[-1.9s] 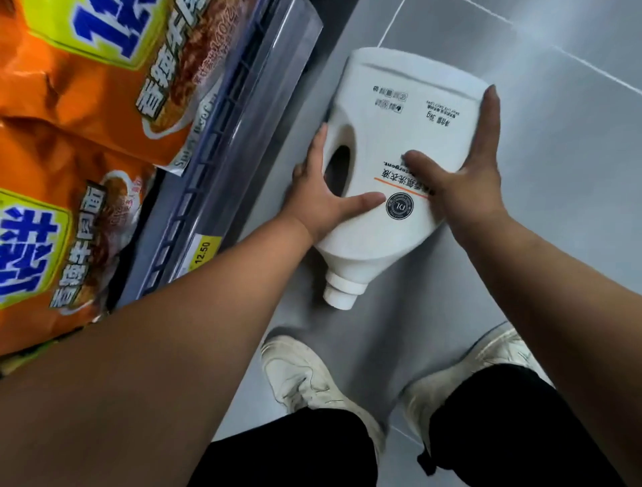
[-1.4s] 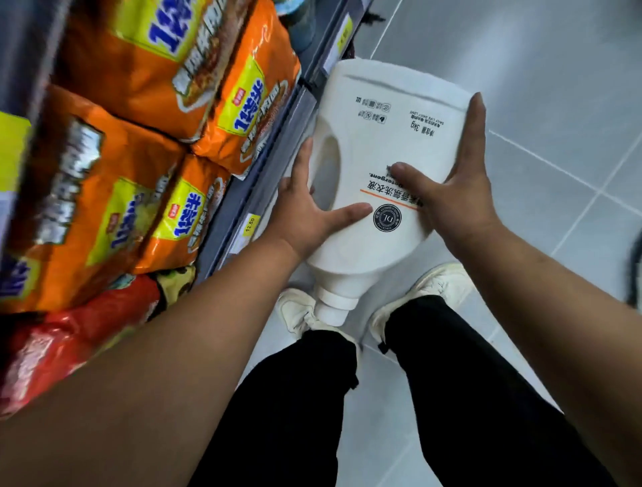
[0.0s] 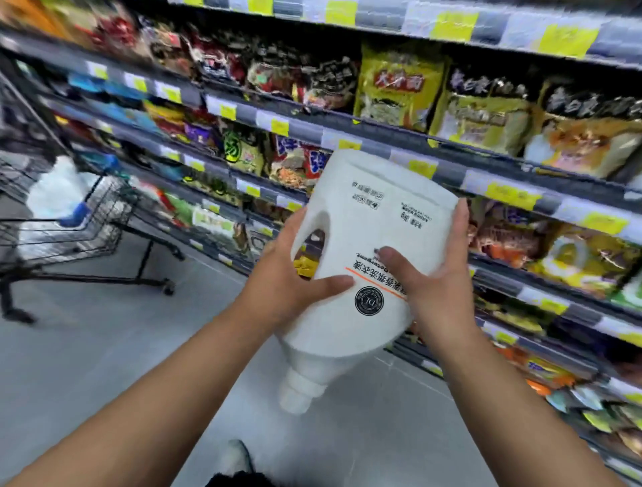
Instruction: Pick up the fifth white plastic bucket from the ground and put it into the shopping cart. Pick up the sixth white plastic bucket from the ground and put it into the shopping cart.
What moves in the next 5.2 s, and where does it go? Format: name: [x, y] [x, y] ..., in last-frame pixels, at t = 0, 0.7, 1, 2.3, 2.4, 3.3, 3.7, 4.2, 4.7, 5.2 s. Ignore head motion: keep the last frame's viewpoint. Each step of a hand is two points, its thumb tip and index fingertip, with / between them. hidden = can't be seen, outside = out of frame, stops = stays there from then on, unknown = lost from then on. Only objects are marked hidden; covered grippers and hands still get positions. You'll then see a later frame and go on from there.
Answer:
white plastic detergent bottle: [363, 266] [56, 231] [16, 213] [26, 196] [30, 197] [39, 209] outside outside outside hidden
left hand: [352, 281]/[316, 203] outside outside outside outside outside outside outside/[2, 133] [62, 175]/[91, 141] [82, 316]/[141, 302]
right hand: [379, 253]/[460, 200] outside/[65, 142] outside/[23, 136] outside/[30, 149] outside/[31, 150] outside/[18, 169] outside/[23, 169] [17, 151]/[42, 141] [88, 184]/[108, 178] [65, 355]/[81, 378]

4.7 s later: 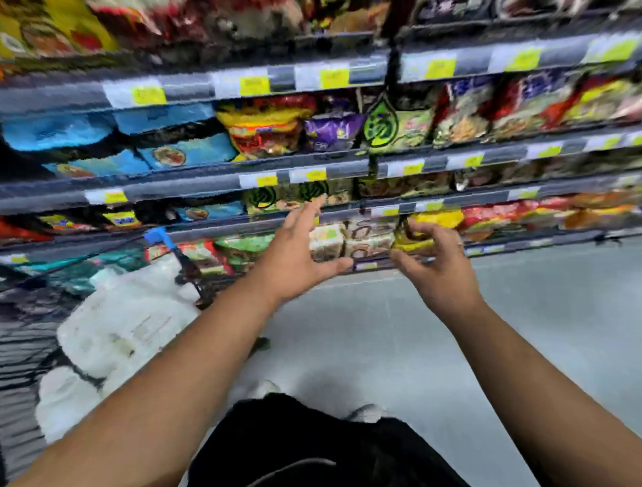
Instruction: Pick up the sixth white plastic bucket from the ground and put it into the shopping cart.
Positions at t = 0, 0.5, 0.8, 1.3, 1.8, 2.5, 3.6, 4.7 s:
left hand: [361, 264]/[336, 195] outside outside outside outside outside outside outside
right hand: [399, 253]/[417, 229] outside outside outside outside outside outside outside

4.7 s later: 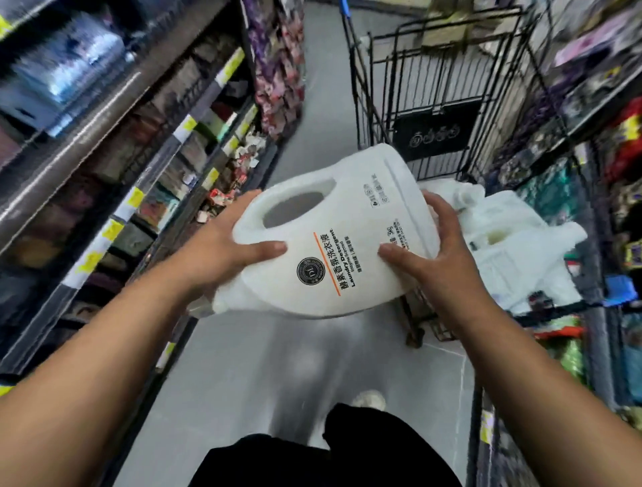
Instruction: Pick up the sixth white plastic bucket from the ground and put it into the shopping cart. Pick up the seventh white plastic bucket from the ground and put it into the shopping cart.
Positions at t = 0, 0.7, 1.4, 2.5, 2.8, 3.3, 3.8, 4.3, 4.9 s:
white plastic detergent bottle: [331, 241] [543, 178] [555, 170] [620, 147] [620, 147] hidden hidden hidden hidden
left hand: [285, 250]/[279, 199] [502, 169]/[520, 144] [510, 175]/[531, 162] outside unknown
right hand: [379, 250]/[413, 192] [567, 215]/[623, 202] [560, 201]/[610, 208] outside unknown

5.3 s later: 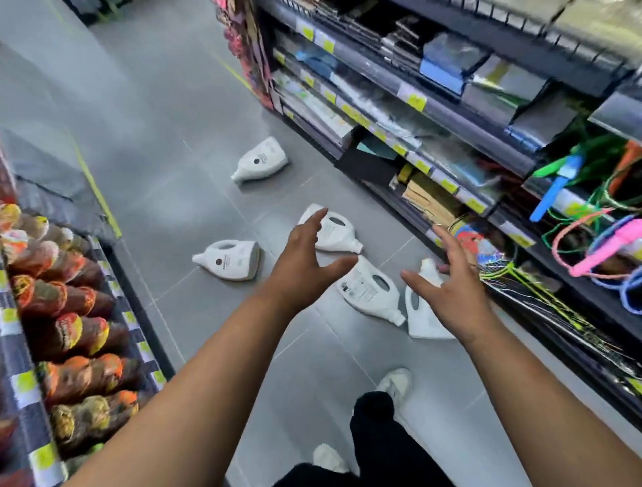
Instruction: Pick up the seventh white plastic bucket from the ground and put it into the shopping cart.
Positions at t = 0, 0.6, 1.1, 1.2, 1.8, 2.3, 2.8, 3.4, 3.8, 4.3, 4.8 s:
white plastic detergent bottle: [369, 291] [369, 291] [367, 286] [367, 286] [365, 285] [379, 250] [464, 316] hidden hidden hidden hidden
left hand: [354, 254]/[327, 206] [356, 239]/[343, 224] [356, 279]/[349, 271] [355, 280]/[351, 274] [350, 275]/[347, 265] [352, 229]/[356, 206] [410, 274]/[435, 216] unknown
right hand: [402, 269]/[429, 222] [385, 258]/[402, 241] [369, 293]/[387, 279] [372, 294]/[388, 278] [370, 294]/[388, 277] [380, 265]/[420, 246] [466, 404]/[607, 357] unknown

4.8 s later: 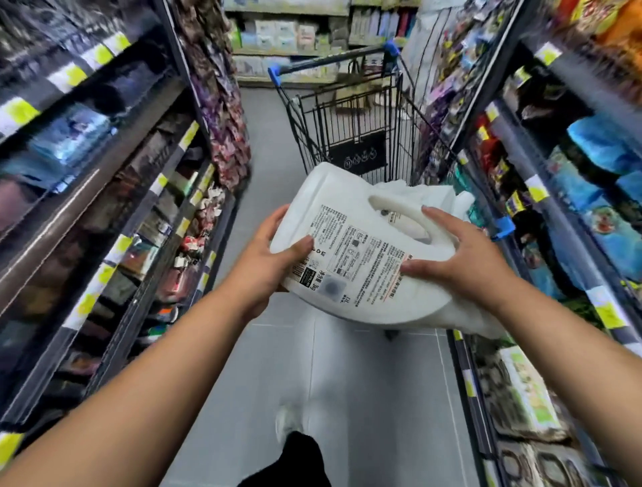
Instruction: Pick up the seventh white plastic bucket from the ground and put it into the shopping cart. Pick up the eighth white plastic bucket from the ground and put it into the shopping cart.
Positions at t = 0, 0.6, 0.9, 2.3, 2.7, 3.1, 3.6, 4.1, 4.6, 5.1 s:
white plastic detergent bottle: [369, 254] [401, 179] [411, 170] stops
left hand: [315, 236]/[300, 201] [366, 133]/[361, 117] [384, 125]/[379, 115] [477, 141]/[501, 121] [629, 260]/outside unknown
right hand: [399, 261]/[418, 200] [418, 152]/[440, 129] [430, 136]/[448, 121] [479, 173]/[521, 170] [606, 317]/outside unknown

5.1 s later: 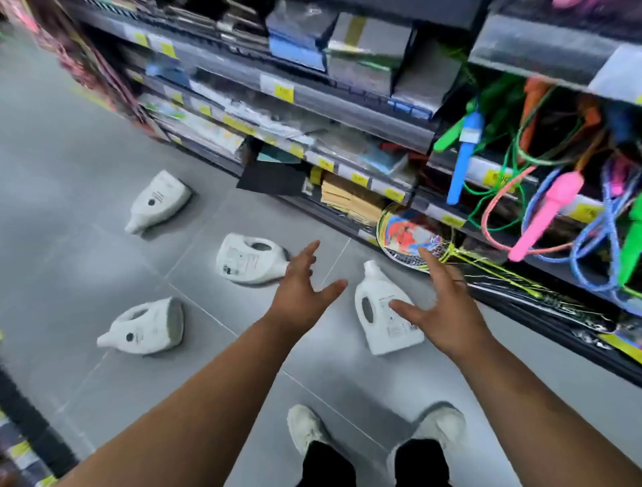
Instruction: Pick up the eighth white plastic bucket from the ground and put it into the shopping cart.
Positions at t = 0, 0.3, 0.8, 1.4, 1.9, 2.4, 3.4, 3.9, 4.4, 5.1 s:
white plastic detergent bottle: [386, 311] [386, 311] [387, 312] [386, 318] [395, 317] outside hidden hidden hidden hidden
left hand: [346, 283]/[319, 243] [362, 293]/[343, 262] [380, 307]/[361, 285] [386, 315]/[364, 288] [397, 320]/[370, 266] unknown
right hand: [393, 303]/[420, 245] [383, 312]/[401, 277] [388, 330]/[401, 297] [392, 333]/[406, 302] [403, 353]/[437, 303] unknown

